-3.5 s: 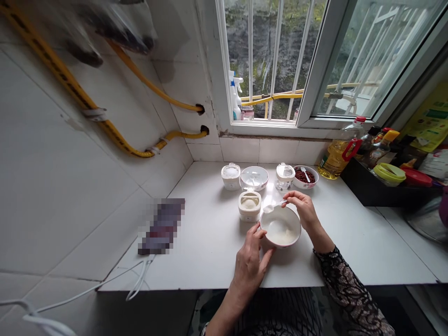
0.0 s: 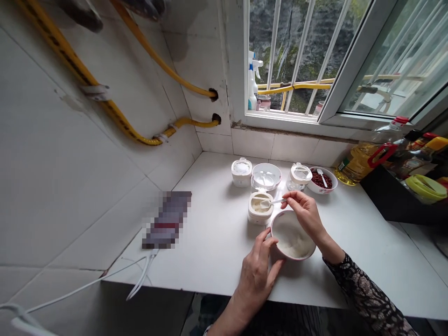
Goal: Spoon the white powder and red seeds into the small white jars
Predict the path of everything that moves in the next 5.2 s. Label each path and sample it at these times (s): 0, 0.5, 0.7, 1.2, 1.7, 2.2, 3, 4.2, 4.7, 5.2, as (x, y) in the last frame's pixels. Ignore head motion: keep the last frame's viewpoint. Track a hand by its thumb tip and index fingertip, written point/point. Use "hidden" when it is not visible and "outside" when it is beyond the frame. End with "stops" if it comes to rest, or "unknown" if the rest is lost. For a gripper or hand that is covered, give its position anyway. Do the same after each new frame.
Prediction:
small white plastic spoon: (273, 203) (274, 204) (278, 203) (296, 212) (302, 224) (308, 233) (303, 227) (291, 226) stops
right hand: (286, 198)/(283, 199) (287, 204)/(280, 206) (293, 204)/(287, 206) (311, 210)/(308, 211) (311, 222)/(304, 226) (309, 224)/(309, 235) (307, 218)/(306, 227) (304, 219)/(300, 226) (304, 215)/(303, 214) (307, 217)/(302, 217)

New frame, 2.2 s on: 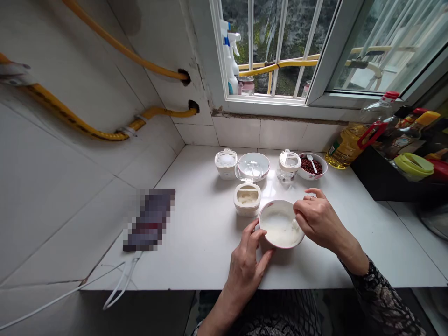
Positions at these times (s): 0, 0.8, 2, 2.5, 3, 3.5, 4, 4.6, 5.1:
small white plastic spoon: (296, 221) (292, 215) (280, 215) (280, 211) (281, 212) (283, 207) (261, 201) (283, 207) (278, 212)
right hand: (297, 211)/(298, 223) (296, 205)/(294, 215) (292, 207)/(289, 215) (293, 203)/(292, 202) (295, 205)/(291, 205) (298, 201)/(293, 202) (274, 203)/(264, 207) (293, 203)/(290, 210) (289, 204)/(285, 210)

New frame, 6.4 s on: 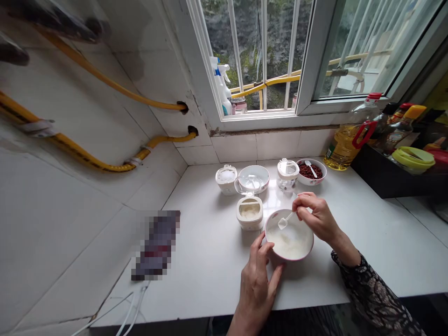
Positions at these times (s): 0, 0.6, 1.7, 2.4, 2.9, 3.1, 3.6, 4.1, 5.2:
small white plastic spoon: (288, 217) (283, 223) (266, 206) (283, 223) (280, 211) (276, 204) (274, 205) (281, 224) (260, 210)
right hand: (298, 208)/(295, 216) (295, 209)/(291, 214) (284, 207)/(275, 212) (293, 211)/(290, 218) (295, 203)/(291, 204) (290, 196)/(286, 197) (291, 201)/(285, 207) (289, 214)/(286, 223) (276, 210)/(267, 215)

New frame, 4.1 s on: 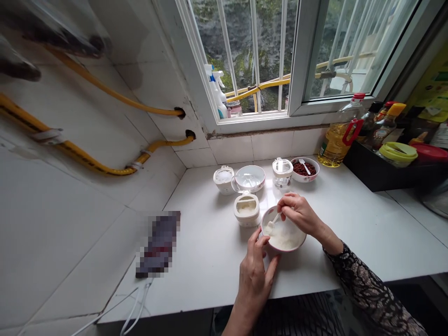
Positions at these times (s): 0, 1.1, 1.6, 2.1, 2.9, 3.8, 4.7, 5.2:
small white plastic spoon: (275, 218) (255, 206) (283, 214) (279, 221) (277, 218) (260, 198) (277, 216) (281, 213)
right hand: (283, 209)/(280, 217) (269, 205)/(261, 210) (288, 204)/(285, 212) (288, 207)/(286, 216) (286, 208)/(284, 216) (274, 195)/(270, 198) (287, 204)/(283, 210) (290, 200)/(287, 203)

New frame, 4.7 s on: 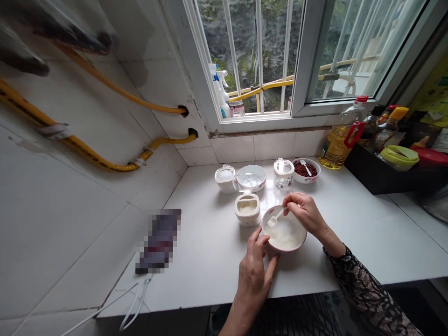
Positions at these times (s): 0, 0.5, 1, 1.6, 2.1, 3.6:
small white plastic spoon: (278, 216) (281, 213) (266, 195) (281, 212) (278, 219) (273, 200)
right hand: (288, 204)/(283, 210) (291, 200)/(287, 203) (280, 192)/(276, 193) (289, 204)/(284, 210) (285, 207)/(281, 215) (286, 191)/(282, 193)

